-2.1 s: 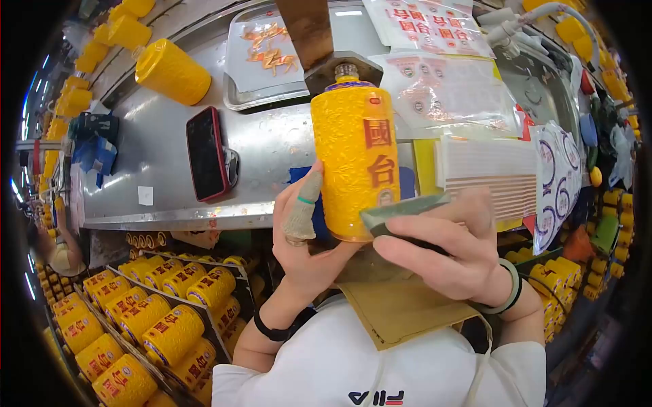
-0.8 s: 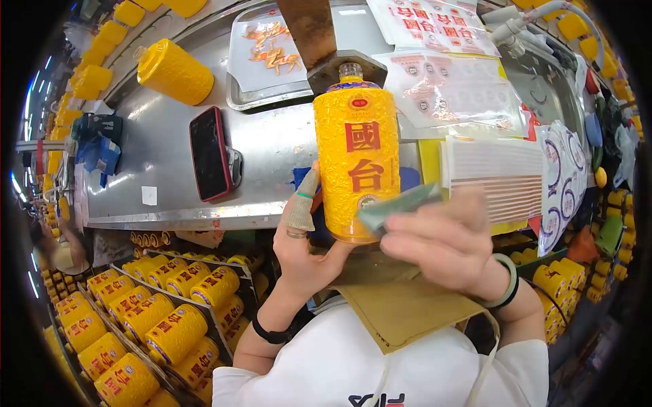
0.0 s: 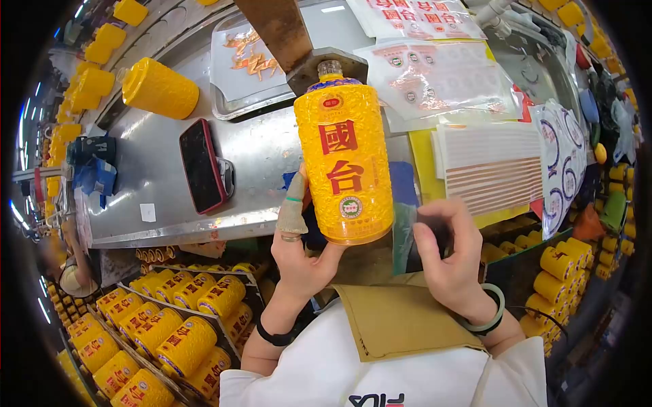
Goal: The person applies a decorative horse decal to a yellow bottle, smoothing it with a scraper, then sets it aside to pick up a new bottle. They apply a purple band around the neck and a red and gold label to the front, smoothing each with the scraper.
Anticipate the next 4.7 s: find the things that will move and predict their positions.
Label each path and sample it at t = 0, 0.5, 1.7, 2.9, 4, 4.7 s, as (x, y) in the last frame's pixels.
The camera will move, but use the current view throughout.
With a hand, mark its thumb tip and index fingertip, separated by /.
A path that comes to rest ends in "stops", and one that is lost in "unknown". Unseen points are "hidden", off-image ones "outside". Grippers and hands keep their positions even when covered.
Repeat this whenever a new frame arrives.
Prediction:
green and black scraper: (416, 237) (415, 227) (365, 82) (431, 59) (459, 147) (473, 98)
left hand: (353, 231)/(303, 177) (369, 233)/(351, 200) (367, 235)/(272, 174) (368, 225)/(296, 164) (381, 226)/(294, 150) (375, 222)/(312, 152)
right hand: (416, 229)/(426, 213) (420, 216)/(426, 201) (370, 93)/(358, 68) (441, 59)/(441, 24) (430, 151)/(439, 104) (462, 91)/(448, 77)

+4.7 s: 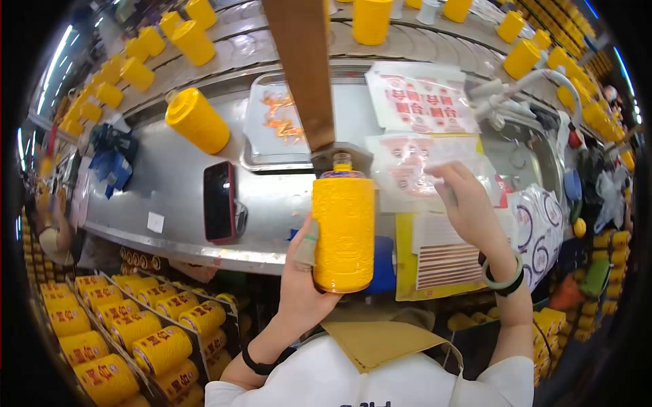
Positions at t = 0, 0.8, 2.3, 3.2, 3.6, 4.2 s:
green and black scraper: (448, 193) hidden (394, 224) stops
horse decal: (289, 131) (280, 121) (335, 226) (335, 222) stops
left hand: (357, 278)/(321, 220) (340, 277)/(317, 220) (328, 224)/(321, 186) (327, 221)/(323, 188) (320, 228)/(314, 192) (336, 246)/(318, 196)
right hand: (441, 188)/(432, 175) (291, 131)/(304, 125) (355, 226)/(372, 218) (356, 224)/(372, 215) (364, 221)/(374, 217) (357, 225)/(373, 216)

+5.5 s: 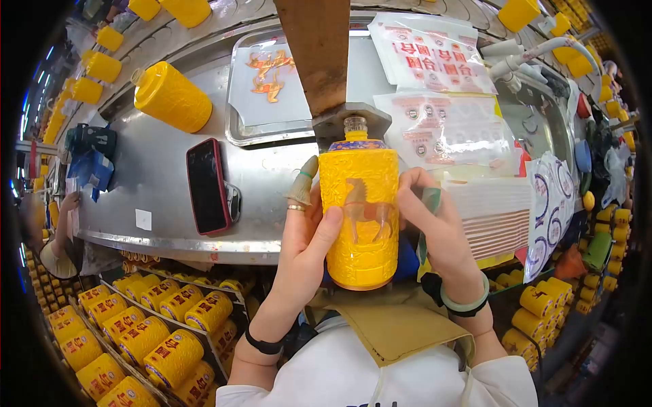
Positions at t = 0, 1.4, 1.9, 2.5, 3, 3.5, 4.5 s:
green and black scraper: (429, 206) (424, 206) (358, 180) (419, 185) (418, 186) (424, 194) (430, 197)
left hand: (338, 208)/(319, 160) (342, 206)/(321, 162) (358, 227)/(324, 160) (387, 276)/(346, 207) (386, 273)/(346, 209) (353, 223)/(313, 156) (350, 204)/(338, 157)
right hand: (394, 196)/(400, 196) (389, 201)/(401, 191) (385, 176)/(356, 151) (366, 200)/(387, 153) (364, 201)/(389, 153) (384, 199)/(391, 153) (408, 188)/(397, 153)

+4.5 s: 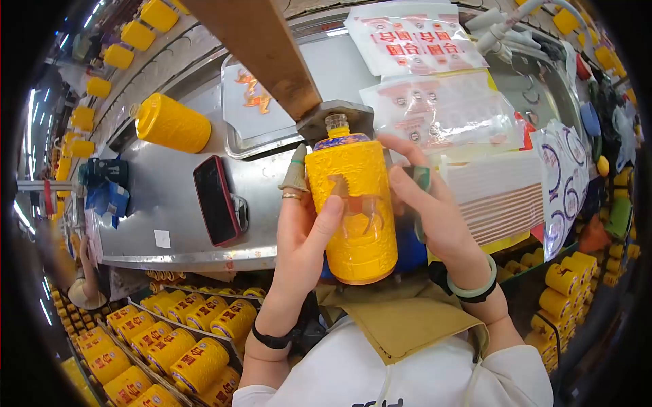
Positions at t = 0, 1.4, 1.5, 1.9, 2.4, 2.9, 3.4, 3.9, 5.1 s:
green and black scraper: (418, 183) (368, 130) (362, 179) (374, 262) (386, 225) (429, 220) (417, 180) (407, 177) (403, 184)
horse decal: (356, 206) (362, 203) (358, 206) (361, 201) (343, 205) (344, 206) (347, 208) (347, 206) (341, 206)
left hand: (334, 200)/(322, 156) (279, 197)/(303, 159) (285, 223)/(296, 165) (377, 263)/(308, 201) (369, 268)/(309, 202) (387, 278)/(351, 204) (378, 258)/(331, 200) (378, 259)/(332, 201) (318, 189)/(323, 159)
right hand: (391, 177)/(379, 143) (373, 144)/(345, 98) (372, 182)/(348, 153) (389, 287)/(367, 292) (403, 254)/(385, 249) (440, 214)/(449, 184) (378, 190)/(389, 158) (367, 190)/(382, 161) (355, 198)/(372, 148)

